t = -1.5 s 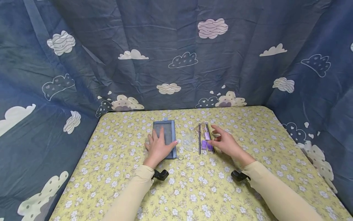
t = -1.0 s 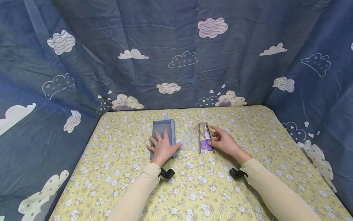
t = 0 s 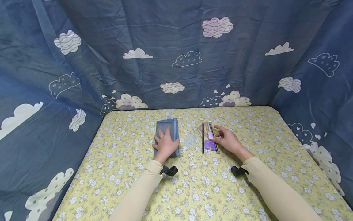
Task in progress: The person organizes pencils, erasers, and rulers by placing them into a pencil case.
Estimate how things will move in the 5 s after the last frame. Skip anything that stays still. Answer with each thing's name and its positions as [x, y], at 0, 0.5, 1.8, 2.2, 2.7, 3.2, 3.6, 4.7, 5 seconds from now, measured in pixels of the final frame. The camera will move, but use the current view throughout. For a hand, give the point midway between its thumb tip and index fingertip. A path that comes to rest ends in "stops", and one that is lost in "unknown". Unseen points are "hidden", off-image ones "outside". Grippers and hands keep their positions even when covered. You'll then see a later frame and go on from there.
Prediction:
yellow pencil: [215, 137] [215, 137] [216, 138] [216, 136] [213, 136] [213, 136] [211, 136] [203, 136] [201, 135]
right hand: [218, 132] [218, 132] [220, 135] [220, 135] [218, 135] [217, 136] [216, 135] [208, 134] [206, 133]

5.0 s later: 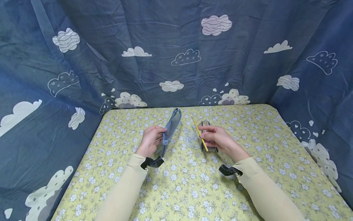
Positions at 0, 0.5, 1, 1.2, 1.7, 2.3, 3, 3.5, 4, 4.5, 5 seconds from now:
blue mesh pencil case: [172, 131] [176, 132] [178, 134] [179, 134] [179, 136] [179, 137] stops
yellow pencil: [200, 133] [196, 133] [191, 132] [189, 132] [188, 133] [187, 133] [185, 133] [185, 130] [184, 131] stops
left hand: [171, 129] [175, 130] [177, 131] [178, 131] [177, 132] [180, 133] stops
right hand: [205, 131] [201, 130] [196, 129] [194, 128] [193, 129] [192, 131] [190, 129] [190, 127] [189, 128] stops

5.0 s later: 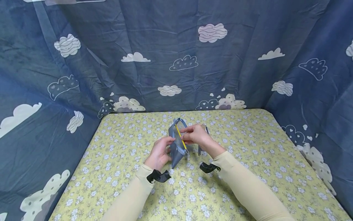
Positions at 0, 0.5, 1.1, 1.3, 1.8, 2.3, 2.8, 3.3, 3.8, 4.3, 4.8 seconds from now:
right hand: [185, 134] [185, 133] [189, 128] [191, 127] [201, 125] [212, 127] [213, 134] [214, 136] [214, 138] stops

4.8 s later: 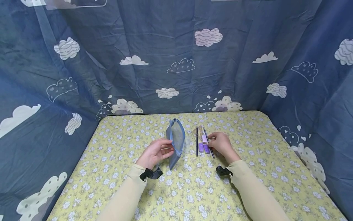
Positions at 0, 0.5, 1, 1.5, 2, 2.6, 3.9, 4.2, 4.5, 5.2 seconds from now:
dark blue pencil: [209, 142] [211, 144] [212, 145] [211, 143] [209, 142] [203, 136] [187, 136] [185, 136] [183, 136] [181, 134]
right hand: [213, 140] [214, 141] [215, 141] [215, 140] [213, 137] [208, 134] [192, 133] [190, 134] [187, 133] [185, 132]

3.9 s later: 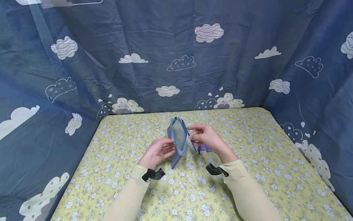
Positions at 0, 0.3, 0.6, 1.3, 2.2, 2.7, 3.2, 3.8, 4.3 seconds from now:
dark blue pencil: [189, 134] [186, 135] [184, 135] [182, 133] [178, 136] hidden hidden hidden hidden
right hand: [194, 132] [191, 132] [189, 132] [186, 131] [182, 132] [183, 130] [186, 126] [196, 122] [200, 125]

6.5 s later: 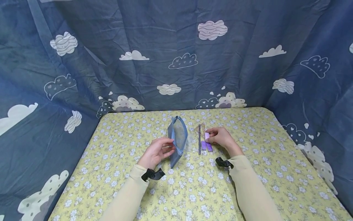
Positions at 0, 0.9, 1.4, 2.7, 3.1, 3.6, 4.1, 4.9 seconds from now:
pale lilac eraser: [207, 136] [207, 136] [208, 136] [210, 129] [209, 128] [206, 127] [201, 125] [195, 122]
right hand: [210, 136] [211, 136] [212, 136] [214, 129] [215, 127] [211, 126] [207, 123] [201, 120]

